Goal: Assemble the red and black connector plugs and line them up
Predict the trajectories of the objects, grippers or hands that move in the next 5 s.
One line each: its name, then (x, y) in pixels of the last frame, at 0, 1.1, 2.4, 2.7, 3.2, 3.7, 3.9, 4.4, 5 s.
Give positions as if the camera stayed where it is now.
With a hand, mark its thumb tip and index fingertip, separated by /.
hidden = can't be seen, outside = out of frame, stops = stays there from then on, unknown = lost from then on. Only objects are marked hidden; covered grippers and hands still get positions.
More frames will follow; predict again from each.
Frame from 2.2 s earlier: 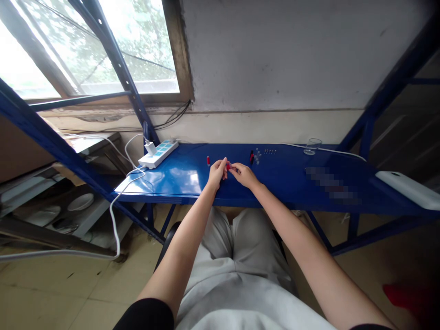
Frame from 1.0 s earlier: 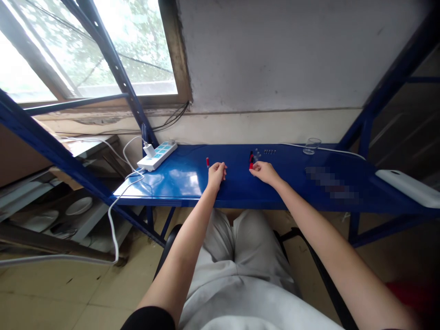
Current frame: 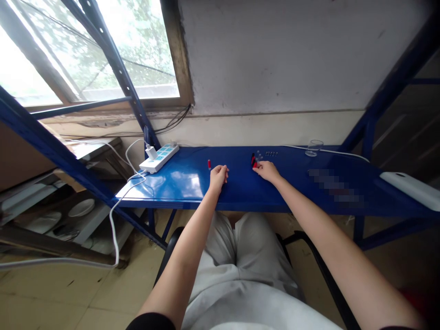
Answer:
red connector sleeve: (209, 163) (209, 163) (209, 163) (212, 163) (218, 164) (224, 165) (223, 165) (227, 167) (226, 167)
silver connector plug body: (210, 169) (210, 169) (210, 169) (214, 168) (222, 167) (229, 165) (228, 165) hidden hidden
left hand: (226, 166)/(228, 172) (226, 166)/(228, 172) (194, 160)/(198, 161) (209, 157)/(205, 151) (211, 162)/(212, 162) (219, 160)/(224, 163) stops
right hand: (254, 169)/(256, 170) (260, 171)/(260, 172) (266, 168)/(267, 172) (247, 162)/(246, 167) (232, 163)/(232, 168) (235, 165)/(234, 168) (234, 165)/(233, 168) stops

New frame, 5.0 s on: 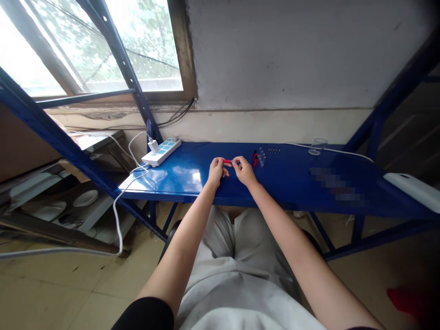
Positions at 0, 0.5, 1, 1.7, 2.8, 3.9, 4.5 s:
red connector sleeve: (228, 162) (227, 163) (224, 162) (230, 165) (232, 163) (260, 166) (256, 168)
right hand: (234, 163)/(233, 162) (233, 163)/(231, 166) (237, 159)/(235, 162) (230, 166)/(229, 167) (230, 167)/(232, 167) (258, 170)/(261, 171) (255, 168)/(257, 170)

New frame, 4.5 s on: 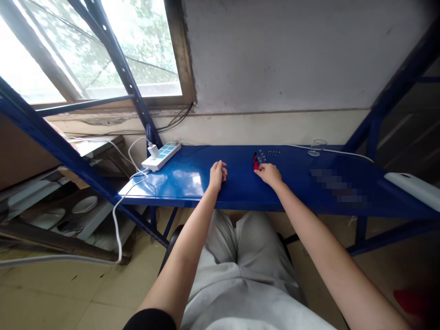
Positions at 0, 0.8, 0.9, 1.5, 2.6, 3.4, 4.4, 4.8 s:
red connector sleeve: (256, 171) (256, 170) (256, 170) (256, 170) (250, 170) (233, 163) (236, 165) (236, 166)
silver connector plug body: hidden (260, 171) (260, 172) (262, 173) (262, 172) (263, 172) (242, 167) (242, 168)
left hand: (222, 160)/(225, 166) (222, 161)/(226, 166) (223, 161)/(226, 167) (251, 176)/(254, 163) (248, 171)/(249, 171) (229, 165)/(230, 165) stops
right hand: (255, 171)/(257, 173) (259, 171)/(263, 173) (259, 171)/(264, 172) (261, 172)/(265, 172) (261, 172)/(264, 172) (263, 172)/(264, 173) (244, 172)/(244, 172) (244, 172)/(244, 172)

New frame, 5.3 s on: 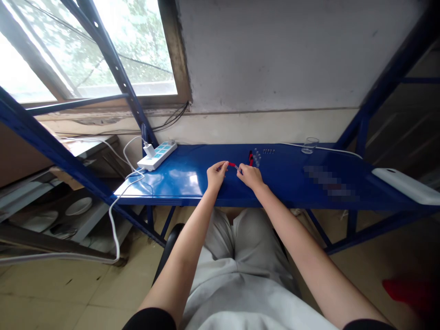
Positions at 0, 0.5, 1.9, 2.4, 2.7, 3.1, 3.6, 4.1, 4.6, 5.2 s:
red connector sleeve: (232, 164) (236, 169) (219, 159) (203, 162) (202, 161) (206, 160) stops
silver connector plug body: (236, 167) hidden hidden hidden hidden hidden (207, 164) stops
left hand: (228, 163)/(228, 163) (234, 167)/(233, 167) (222, 164)/(218, 166) (205, 167)/(202, 166) (204, 167)/(202, 167) (207, 166)/(206, 166) (206, 165)/(201, 163) (242, 169)/(250, 159) (249, 167)/(253, 157) (243, 164)/(243, 165)
right hand: (240, 171)/(240, 171) (238, 170)/(238, 171) (236, 170)/(235, 168) (237, 169)/(236, 169) (238, 169)/(235, 169) (238, 169)/(236, 170) (242, 165)/(241, 167) (265, 164)/(270, 159) (259, 168)/(261, 164) (257, 167)/(258, 167)

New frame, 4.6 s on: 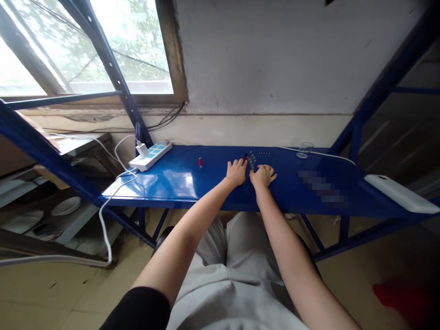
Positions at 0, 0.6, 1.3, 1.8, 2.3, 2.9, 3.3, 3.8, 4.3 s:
red connector sleeve: (243, 167) (240, 169) (234, 166) (235, 167) (235, 167) (235, 164) (238, 170) (239, 171) (231, 158)
silver connector plug body: hidden (253, 169) (253, 168) (253, 168) (241, 168) (239, 169) (238, 168) (236, 166) (234, 164)
left hand: (244, 171)/(248, 160) (238, 167)/(238, 168) (230, 166)/(230, 165) (231, 167)/(231, 166) (231, 167)/(231, 166) (235, 168)/(235, 162) (236, 169)/(237, 166) (236, 171)/(237, 170) (230, 156)/(231, 157)
right hand: (253, 172)/(256, 168) (252, 171)/(253, 170) (252, 169)/(253, 170) (253, 169)/(252, 171) (244, 172)/(243, 173) (243, 172)/(242, 173) (240, 173)/(242, 174) (240, 173)/(242, 174) (236, 171)/(236, 173)

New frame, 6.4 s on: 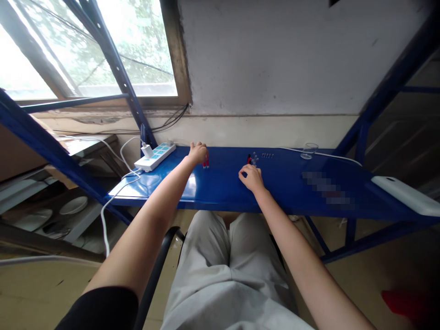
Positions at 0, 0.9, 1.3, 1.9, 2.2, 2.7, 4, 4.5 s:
black connector sleeve: (249, 156) (249, 156) (249, 156) hidden hidden hidden (230, 165) (231, 166)
silver connector plug body: hidden hidden hidden hidden hidden (256, 166) (245, 158) (240, 166)
left hand: (205, 158)/(208, 159) (205, 158)/(209, 159) (207, 160)/(209, 159) (241, 163)/(247, 153) (247, 170)/(252, 155) (248, 168)/(253, 160) (227, 168)/(227, 165) (227, 168)/(227, 166)
right hand: (241, 173)/(240, 176) (241, 173)/(240, 176) (241, 173)/(240, 176) (255, 169)/(253, 167) (260, 170)/(259, 165) (261, 171)/(258, 165) (246, 167)/(244, 168) (246, 165)/(246, 167)

